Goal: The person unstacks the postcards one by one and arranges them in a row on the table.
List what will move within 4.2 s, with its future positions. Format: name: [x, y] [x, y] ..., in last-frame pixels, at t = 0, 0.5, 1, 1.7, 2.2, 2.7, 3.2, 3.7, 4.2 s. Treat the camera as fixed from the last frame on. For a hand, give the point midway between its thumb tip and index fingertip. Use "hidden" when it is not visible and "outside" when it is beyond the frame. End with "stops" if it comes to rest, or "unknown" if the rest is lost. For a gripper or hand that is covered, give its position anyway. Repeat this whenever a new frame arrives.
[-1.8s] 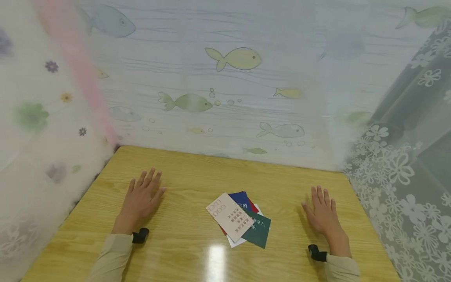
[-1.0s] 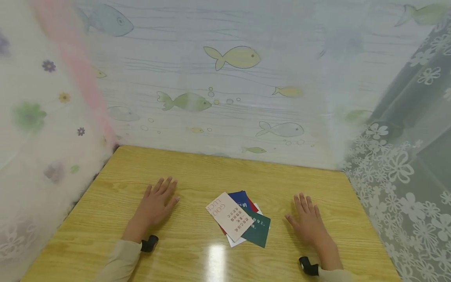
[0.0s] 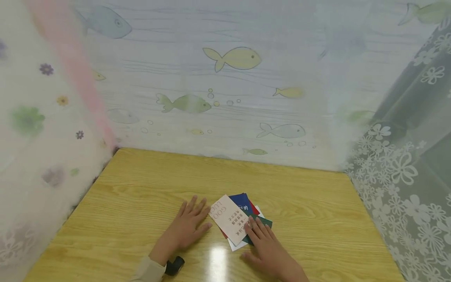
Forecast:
dark green postcard: [253, 227] [257, 226] [261, 221] stops
left hand: [208, 215] [213, 229] [213, 237] [211, 221] unknown
right hand: [241, 238] [247, 230] [254, 224] [252, 222] [251, 223] [251, 223] [250, 224] [251, 223] [256, 222]

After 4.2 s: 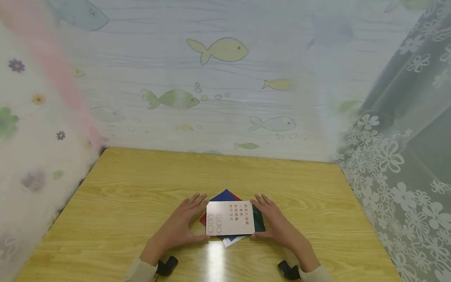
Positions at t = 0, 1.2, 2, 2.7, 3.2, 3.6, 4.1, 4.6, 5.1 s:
pink postcard: [230, 218] [246, 212] [259, 205] [275, 195] [287, 189] [295, 187] [299, 184] stops
left hand: [207, 217] [224, 210] [238, 204] [255, 192] [268, 186] [276, 183] [281, 180] stops
right hand: [249, 217] [265, 214] [275, 208] [290, 199] [302, 194] [309, 191] [312, 188] stops

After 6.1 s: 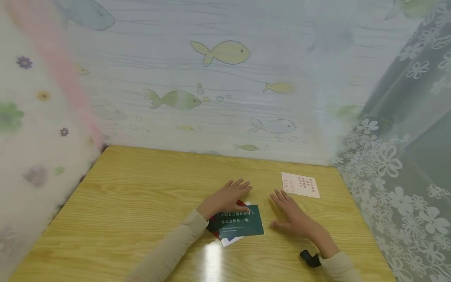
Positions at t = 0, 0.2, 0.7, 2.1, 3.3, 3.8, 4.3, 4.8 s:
left hand: [249, 199] [240, 205] [222, 220] [221, 223] [215, 224] [216, 222] [217, 223] [223, 217]
right hand: [268, 208] [260, 213] [256, 219] [255, 230] [256, 228] [258, 225] [258, 225] [263, 222]

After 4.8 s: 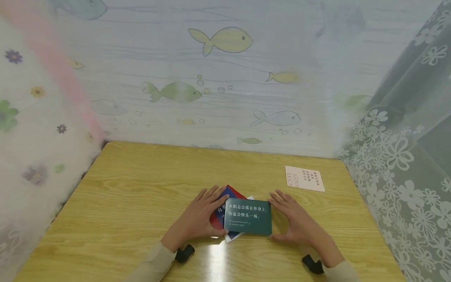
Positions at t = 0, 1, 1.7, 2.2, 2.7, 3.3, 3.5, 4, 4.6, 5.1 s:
dark green postcard: [248, 216] [258, 194] [263, 178] [268, 173] stops
blue postcard: [225, 208] [225, 208] [225, 208] [225, 208] [225, 208] [225, 208] [225, 208] [225, 208] [225, 208] [222, 229]
left hand: [226, 212] [238, 192] [245, 176] [250, 171] [250, 170] unknown
right hand: [266, 217] [275, 196] [278, 180] [282, 175] [282, 175] [282, 175] [282, 175] [282, 174] [264, 193] [239, 225]

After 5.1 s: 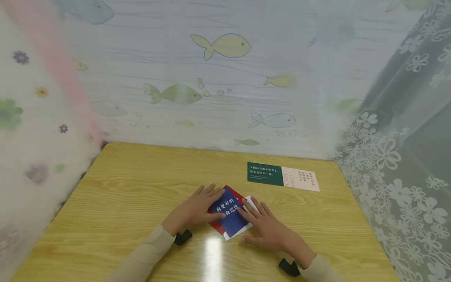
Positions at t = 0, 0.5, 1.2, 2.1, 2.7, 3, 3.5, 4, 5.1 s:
blue postcard: [229, 211] [229, 217] [228, 220] [227, 223] [226, 223] [225, 222] [223, 220] [222, 219] [220, 218]
red postcard: [218, 222] [227, 201] [221, 203] stops
left hand: [222, 203] [214, 223] [207, 220] [207, 218] [206, 219] [203, 219] [201, 217] stops
right hand: [237, 223] [239, 232] [247, 221] [245, 221] [243, 221] [242, 219] stops

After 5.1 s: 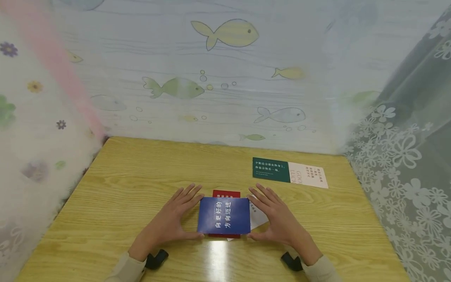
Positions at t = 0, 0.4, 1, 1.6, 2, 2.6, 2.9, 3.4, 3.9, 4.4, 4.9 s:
blue postcard: [224, 215] [224, 209] [225, 196] [227, 186] [227, 179] [231, 170] [232, 167] stops
left hand: [202, 215] [202, 209] [204, 194] [207, 184] [209, 177] [213, 167] [215, 165] stops
right hand: [245, 216] [245, 210] [245, 198] [244, 188] [245, 180] [247, 172] [248, 169] stops

